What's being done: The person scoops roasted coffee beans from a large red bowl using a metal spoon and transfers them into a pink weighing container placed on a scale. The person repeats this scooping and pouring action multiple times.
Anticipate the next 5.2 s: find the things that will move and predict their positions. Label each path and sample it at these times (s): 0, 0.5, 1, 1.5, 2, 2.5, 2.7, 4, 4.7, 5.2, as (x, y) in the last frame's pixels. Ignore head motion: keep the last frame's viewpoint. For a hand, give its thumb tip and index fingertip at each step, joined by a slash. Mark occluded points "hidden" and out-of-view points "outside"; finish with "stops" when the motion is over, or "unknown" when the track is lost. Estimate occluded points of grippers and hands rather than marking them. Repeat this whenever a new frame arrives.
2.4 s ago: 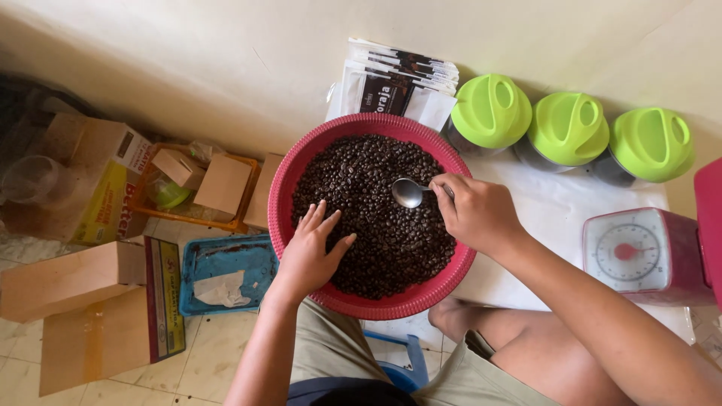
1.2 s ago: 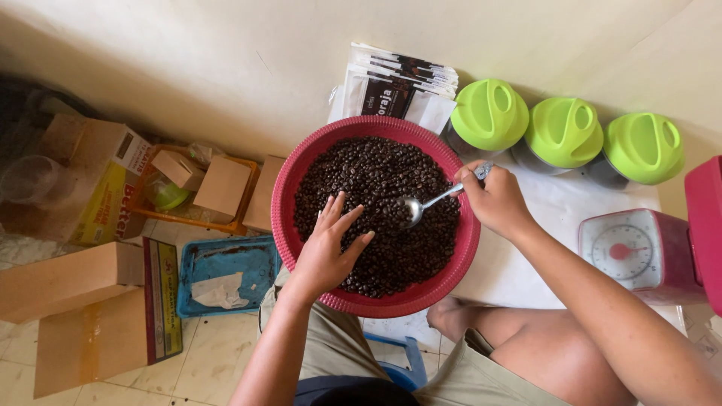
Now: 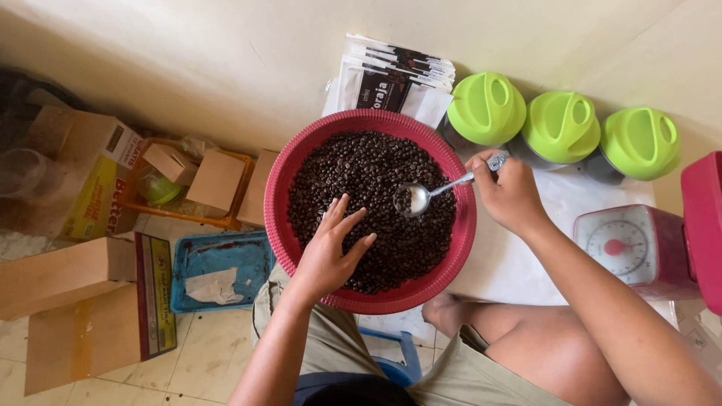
metal spoon: (444, 188) (448, 184) (451, 187) (458, 184) (475, 188) (495, 192) (521, 194) outside (477, 186) (414, 207)
left hand: (374, 237)/(364, 210) (376, 237)/(368, 211) (378, 239)/(369, 211) (384, 239)/(374, 210) (392, 241)/(383, 212) (404, 243)/(394, 212) (420, 238)/(410, 206) (442, 237)/(437, 206) (336, 209)/(320, 185) (344, 215)/(334, 192)
right hand: (480, 161)/(470, 168) (491, 159)/(479, 166) (488, 158)/(479, 167) (502, 158)/(488, 165) (522, 161)/(508, 169) (546, 166)/(532, 176) (580, 168)/(563, 179) outside (490, 189)/(484, 183) (433, 192)/(426, 199)

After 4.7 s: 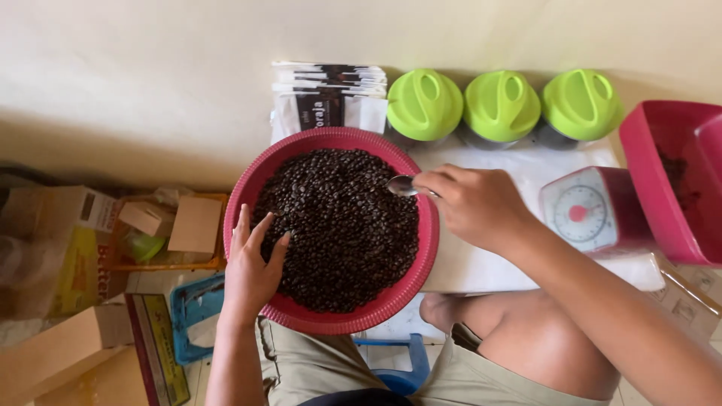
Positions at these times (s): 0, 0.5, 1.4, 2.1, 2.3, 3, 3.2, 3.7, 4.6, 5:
metal spoon: (413, 187) (369, 216) (401, 203) (420, 195) (419, 192) (419, 187) (423, 185) (433, 184) (530, 180) (656, 178)
left hand: (289, 236)/(271, 215) (300, 240)/(287, 219) (321, 252)/(311, 227) (333, 258)/(323, 232) (334, 259)/(326, 234) (346, 251)/(339, 223) (347, 249)/(341, 221) (352, 252)/(346, 225) (412, 253)/(403, 221) (457, 259)/(451, 226)
right hand: (425, 188)/(419, 182) (383, 198)/(379, 206) (429, 167)/(424, 180) (454, 159)/(447, 168) (453, 156)/(444, 166) (457, 151)/(447, 163) (463, 152)/(453, 165) (476, 151)/(465, 163) (590, 152)/(574, 165) outside

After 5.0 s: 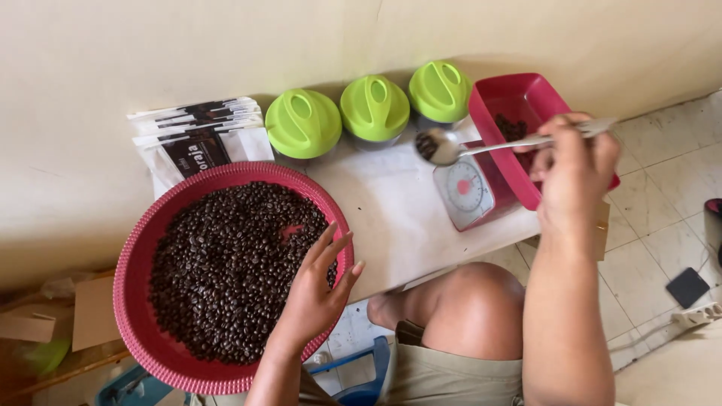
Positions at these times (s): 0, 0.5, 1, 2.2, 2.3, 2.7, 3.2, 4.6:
metal spoon: (496, 147) (564, 119) (525, 87) (285, 259) (289, 252) (298, 233) (302, 227) (308, 221)
left hand: (361, 266)/(351, 235) (351, 266)/(341, 235) (298, 276)/(290, 249) (238, 303)/(222, 277) (232, 302)/(215, 276) (229, 284)/(217, 257) (227, 288)/(219, 262) (239, 291)/(231, 265)
right hand: (556, 127)/(545, 133) (616, 120)/(604, 118) (569, 103)/(554, 99) (295, 231)/(292, 243) (302, 223)/(302, 229) (313, 196)/(314, 210) (323, 188)/(322, 200) (329, 182)/(327, 194)

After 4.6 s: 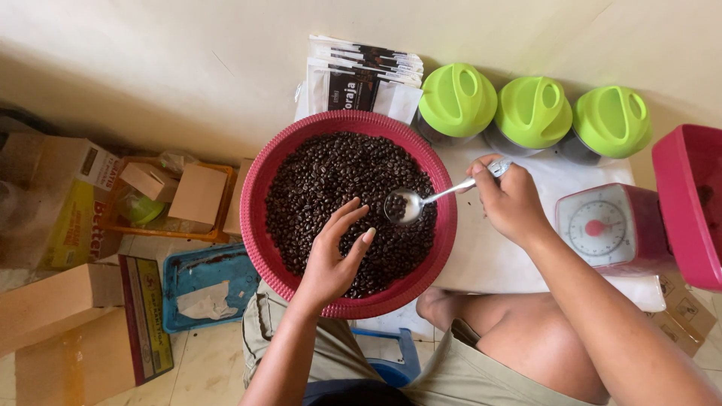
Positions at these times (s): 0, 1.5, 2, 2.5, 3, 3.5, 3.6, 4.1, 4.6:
metal spoon: (440, 195) (450, 190) (456, 190) (455, 191) (448, 196) stops
left hand: (373, 231)/(369, 204) (377, 231)/(373, 206) (379, 232)/(374, 207) (383, 231)/(378, 206) (389, 216)/(380, 201) (395, 221)/(391, 210) (395, 219)/(391, 209) (387, 215)/(389, 208) (391, 224)/(399, 201)
right hand: (481, 167)/(471, 177) (497, 162)/(484, 172) (502, 162)/(489, 172) (500, 163)/(486, 175) (495, 165)/(481, 177) (494, 166)/(482, 175) (493, 167)/(479, 175) (495, 166)/(483, 177) (497, 171)/(485, 180)

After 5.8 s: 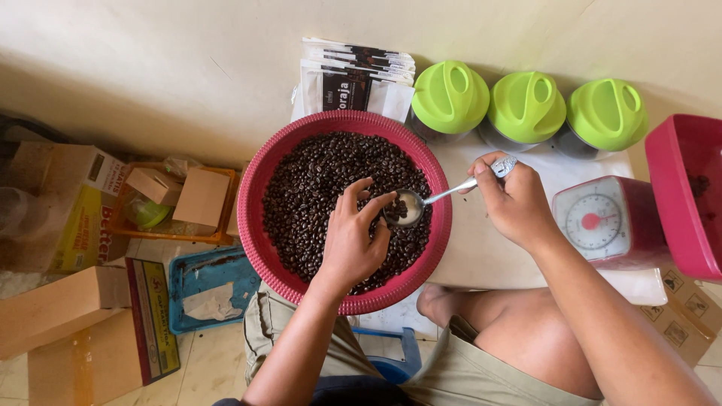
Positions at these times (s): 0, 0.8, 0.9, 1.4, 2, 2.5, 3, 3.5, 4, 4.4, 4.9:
metal spoon: (442, 195) (443, 196) (443, 197) (443, 196) (443, 196) (450, 194) (475, 187) (490, 194) (520, 200) (551, 193) (703, 183)
left hand: (378, 227)/(393, 196) (375, 230)/(388, 204) (375, 228)/(389, 204) (379, 227)/(392, 203) (380, 234)/(405, 208) (372, 226)/(389, 193) (367, 227)/(376, 204) (380, 230)/(387, 209) (384, 231)/(390, 210) stops
right hand: (483, 167)/(471, 178) (487, 168)/(474, 178) (487, 165)/(475, 176) (484, 168)/(473, 179) (487, 168)/(476, 180) (491, 166)/(479, 179) (525, 162)/(510, 173) (544, 172)/(530, 185) (576, 179)/(561, 192) (616, 176)/(597, 189) outside

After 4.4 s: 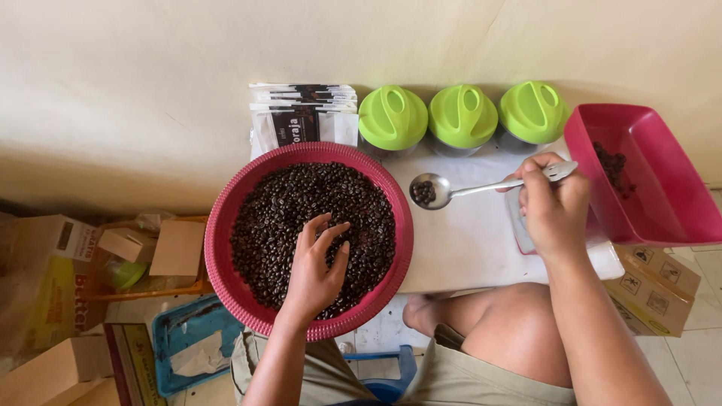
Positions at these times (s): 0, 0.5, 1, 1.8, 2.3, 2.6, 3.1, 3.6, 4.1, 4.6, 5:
metal spoon: (483, 188) (604, 159) (700, 168) (373, 219) (363, 214) (350, 229) (369, 213) (379, 213) (382, 208) stops
left hand: (345, 246)/(348, 225) (348, 243)/(350, 224) (351, 242)/(354, 223) (288, 244)/(286, 231) (296, 249)/(287, 236) (310, 246)/(306, 231) (305, 242)/(304, 223) (309, 243)/(309, 226) (307, 245)/(309, 228) stops
right hand: (531, 165)/(519, 178) (675, 166)/(655, 173) outside (382, 222)/(379, 218) (377, 206)/(375, 206) (365, 213)/(360, 222) (393, 184)/(388, 197) (404, 182)/(400, 192) (411, 173)/(406, 185) stops

